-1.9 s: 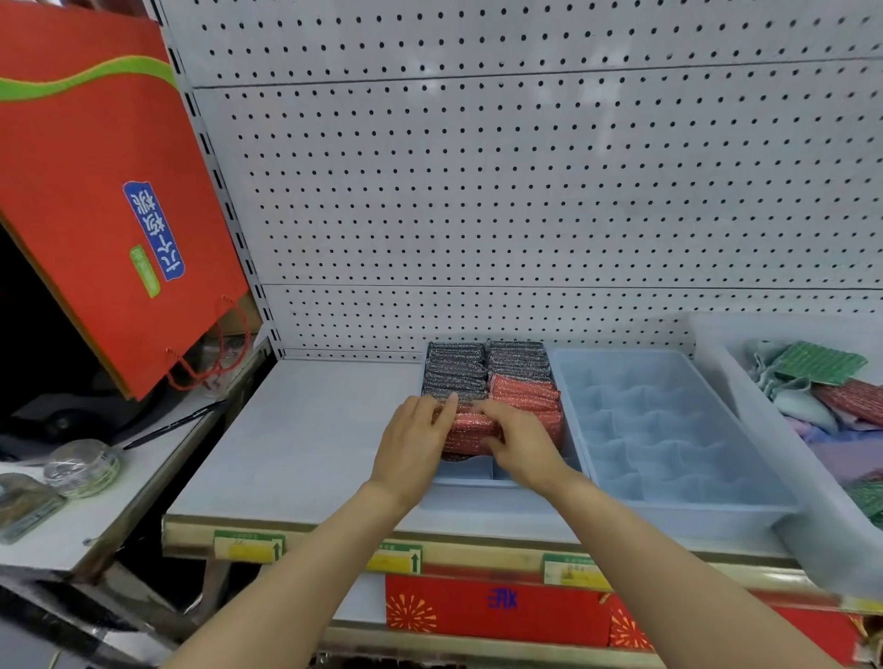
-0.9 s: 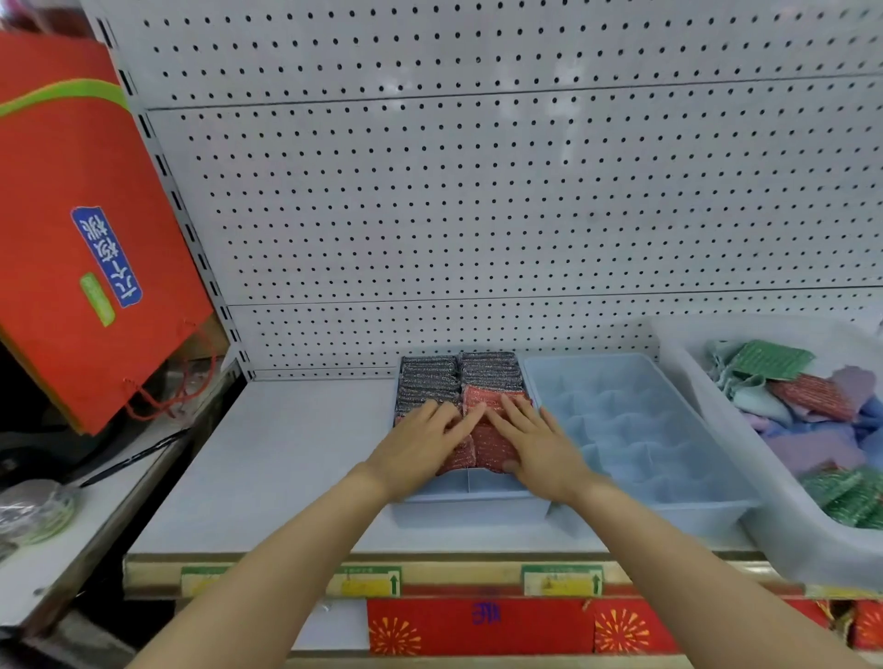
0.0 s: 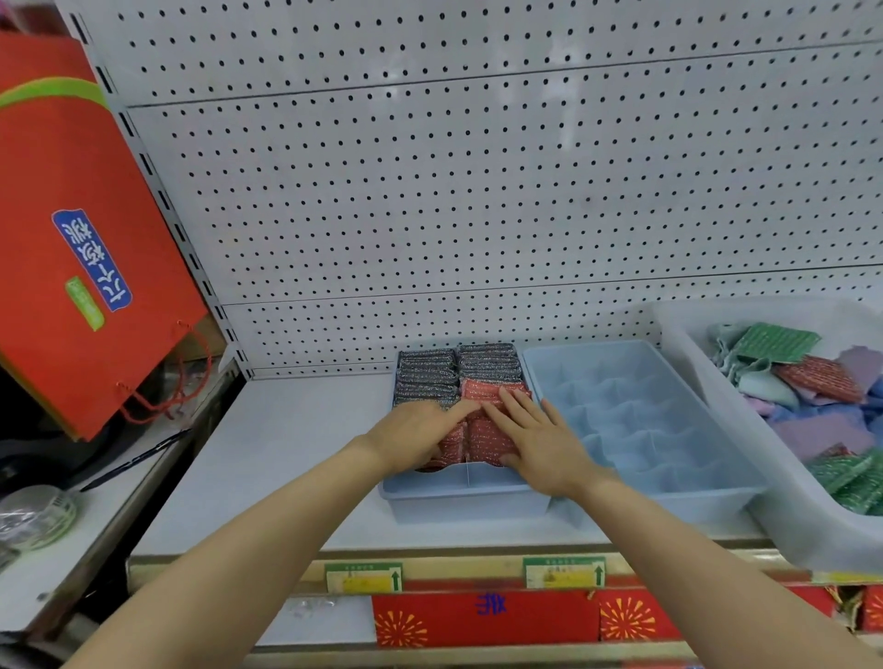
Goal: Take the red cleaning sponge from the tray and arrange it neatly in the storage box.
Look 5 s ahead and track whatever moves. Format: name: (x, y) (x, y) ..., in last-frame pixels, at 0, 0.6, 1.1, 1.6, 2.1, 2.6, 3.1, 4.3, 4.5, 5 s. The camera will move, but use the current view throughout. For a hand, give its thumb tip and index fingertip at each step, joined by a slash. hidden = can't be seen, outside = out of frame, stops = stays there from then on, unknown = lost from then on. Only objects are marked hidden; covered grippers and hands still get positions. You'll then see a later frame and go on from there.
red cleaning sponge: (821, 377) (821, 377) (821, 377) (821, 377) (844, 352) (801, 323) (583, 338) (461, 388) (458, 392) (450, 396)
red cleaning sponge: hidden hidden outside outside outside outside (730, 379) (490, 429) (487, 435) (484, 433)
left hand: (433, 438)/(482, 393) (473, 435)/(463, 383) (608, 370)/(594, 333) (852, 376)/(842, 376) (840, 353)/(838, 350) (832, 312)/(837, 279) (598, 327)/(608, 293) (460, 400)/(474, 352) (456, 404)/(467, 354) (453, 405)/(460, 357)
right hand: (499, 449)/(487, 394) (494, 448)/(488, 393) (624, 395)/(638, 341) outside outside/(873, 410) outside (728, 381)/(706, 338) (514, 425)/(491, 406) (504, 429)/(484, 409) (506, 423)/(499, 417)

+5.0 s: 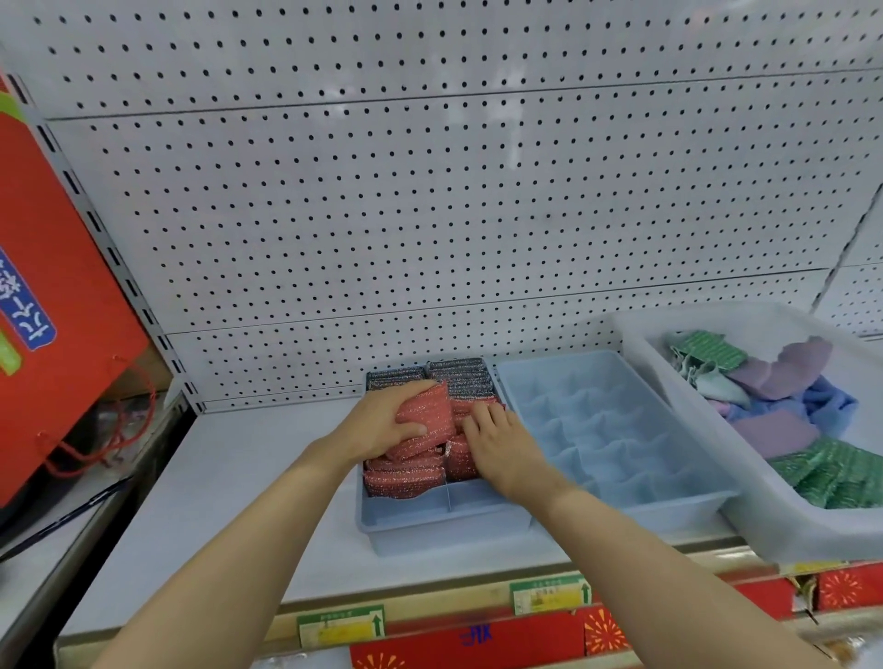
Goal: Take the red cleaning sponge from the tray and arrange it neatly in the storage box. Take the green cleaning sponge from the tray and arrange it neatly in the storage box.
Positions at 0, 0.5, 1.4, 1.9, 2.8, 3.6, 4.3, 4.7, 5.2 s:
red cleaning sponge: (424, 419) (469, 394) (427, 460) (427, 460) hidden hidden hidden hidden hidden
green cleaning sponge: hidden hidden hidden hidden hidden (789, 420) (715, 343) (541, 380) (410, 483)
green cleaning sponge: hidden hidden hidden hidden hidden (880, 467) (795, 412) (706, 370) (524, 434)
left hand: (428, 429)/(433, 377) (474, 411)/(469, 351) (447, 473)/(432, 411) (443, 474)/(428, 410) (579, 384)/(568, 345) (759, 393)/(788, 383) (682, 331)/(679, 306) (518, 371)/(515, 345) (414, 470)/(421, 441)
right hand: (482, 443)/(475, 436) (461, 423)/(452, 326) (496, 480)/(481, 439) (453, 466)/(452, 398) (681, 392)/(688, 351) (882, 459)/(834, 410) (796, 409)/(770, 363) (705, 369)/(697, 298) (527, 428)/(540, 392)

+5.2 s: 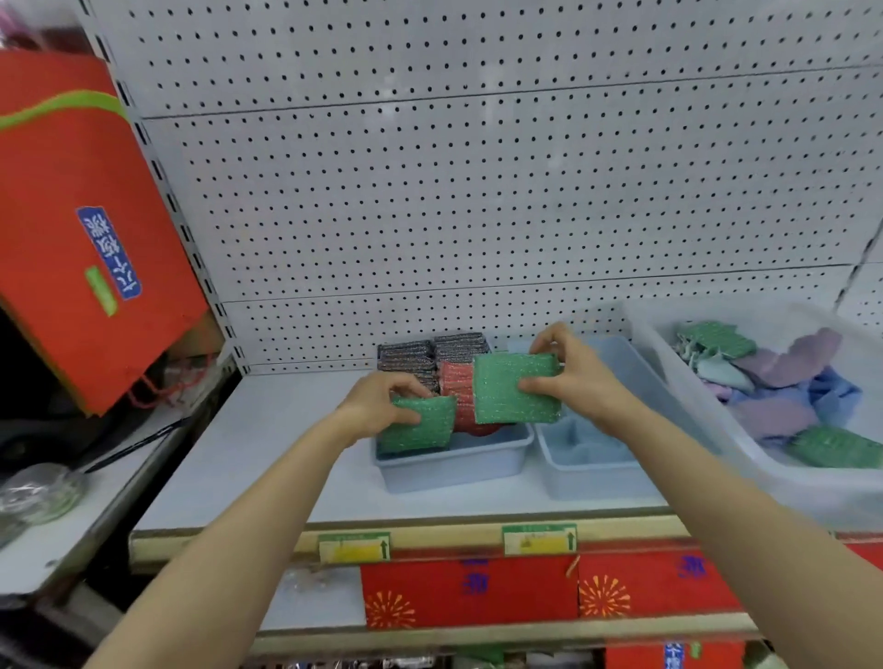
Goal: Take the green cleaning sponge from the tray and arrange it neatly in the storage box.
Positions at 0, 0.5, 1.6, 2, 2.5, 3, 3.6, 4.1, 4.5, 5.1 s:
green cleaning sponge: (516, 388) (434, 415) (430, 423) (419, 427) (430, 423) stops
green cleaning sponge: (716, 338) (716, 338) (716, 338) (716, 338) (716, 338) (716, 338) (722, 337) (743, 303) (719, 299) (505, 333)
green cleaning sponge: (835, 447) (835, 447) (835, 447) (835, 447) (835, 447) (835, 447) (835, 447) (838, 450) (870, 426) (617, 358)
left hand: (423, 420)/(430, 396) (414, 415)/(426, 390) (429, 435)/(436, 397) (408, 436)/(423, 414) (428, 433)/(434, 396) (627, 324)/(622, 309) (736, 357)/(724, 331) (740, 302)/(726, 304) (723, 291)/(726, 262) (501, 328)/(521, 296)
right hand: (520, 383)/(533, 353) (450, 412)/(435, 383) (451, 425)/(444, 401) (449, 429)/(437, 406) (459, 436)/(463, 426) (628, 372)/(630, 348) (876, 378)/(870, 347) (849, 463)/(801, 412) (874, 418)/(864, 399) (623, 359)/(610, 325)

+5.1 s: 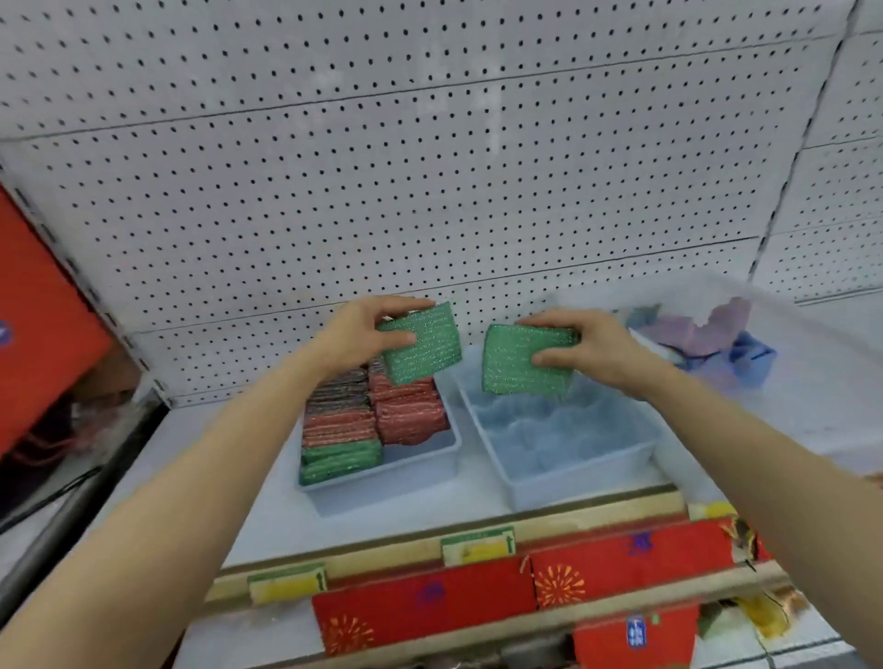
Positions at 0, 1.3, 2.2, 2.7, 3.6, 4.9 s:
green cleaning sponge: (421, 343) (356, 443) hidden hidden hidden hidden
green cleaning sponge: (528, 360) (411, 422) (399, 432) (421, 437) stops
green cleaning sponge: hidden hidden hidden hidden (689, 445) (513, 329)
left hand: (414, 340)/(432, 304) (355, 454)/(363, 408) (394, 445)/(370, 395) (428, 410)/(414, 378) (674, 447)/(692, 430) (517, 334)/(512, 321)
right hand: (535, 360)/(521, 326) (415, 421)/(410, 394) (423, 419)/(396, 395) (448, 389)/(446, 346) (833, 381)/(832, 332) (619, 353)/(604, 310)

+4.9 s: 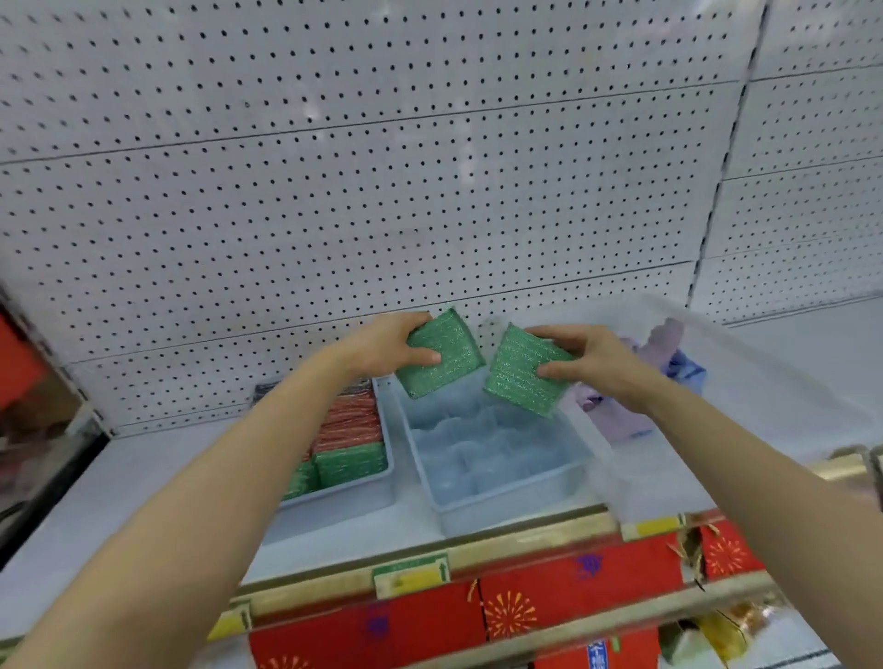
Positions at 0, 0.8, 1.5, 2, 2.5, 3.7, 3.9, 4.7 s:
green cleaning sponge: (439, 353) hidden hidden hidden (283, 476) hidden hidden hidden
green cleaning sponge: (528, 370) (388, 422) (344, 460) (347, 480) stops
left hand: (443, 357)/(439, 345) (353, 437)/(352, 420) (297, 458)/(305, 418) (307, 478)/(321, 438) (326, 393)/(340, 388) (351, 398)/(351, 378) (360, 416)/(358, 391) (481, 357)/(484, 345)
right hand: (541, 375)/(527, 333) (392, 424)/(369, 385) (341, 462)/(328, 428) (344, 474)/(336, 442) (330, 435)/(347, 398) (319, 450)/(348, 411) (316, 461)/(348, 416) (514, 377)/(529, 342)

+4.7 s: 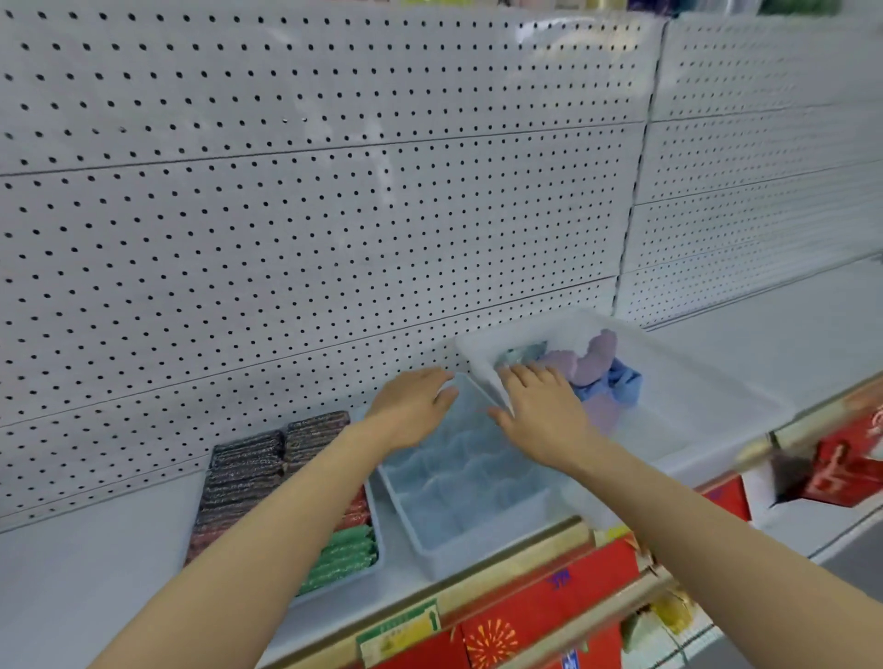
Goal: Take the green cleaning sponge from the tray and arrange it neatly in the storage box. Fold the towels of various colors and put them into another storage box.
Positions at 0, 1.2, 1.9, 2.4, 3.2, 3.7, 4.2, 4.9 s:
purple towel: (602, 412) (575, 396) (525, 338) (454, 324) (463, 315) (418, 276) (425, 353) (406, 339)
left hand: (453, 385)/(452, 371) (572, 356)/(567, 356) (495, 251)/(497, 255) (439, 221)/(440, 206) (472, 199)/(466, 164) (427, 153)/(399, 158) (387, 252)/(361, 244) (398, 296)/(399, 276)
right hand: (490, 402)/(498, 366) (603, 372)/(613, 369) (535, 268)/(504, 282) (501, 218)/(484, 225) (434, 198)/(423, 202) (425, 283)/(416, 274) (422, 310)/(407, 297) (408, 289)/(414, 280)

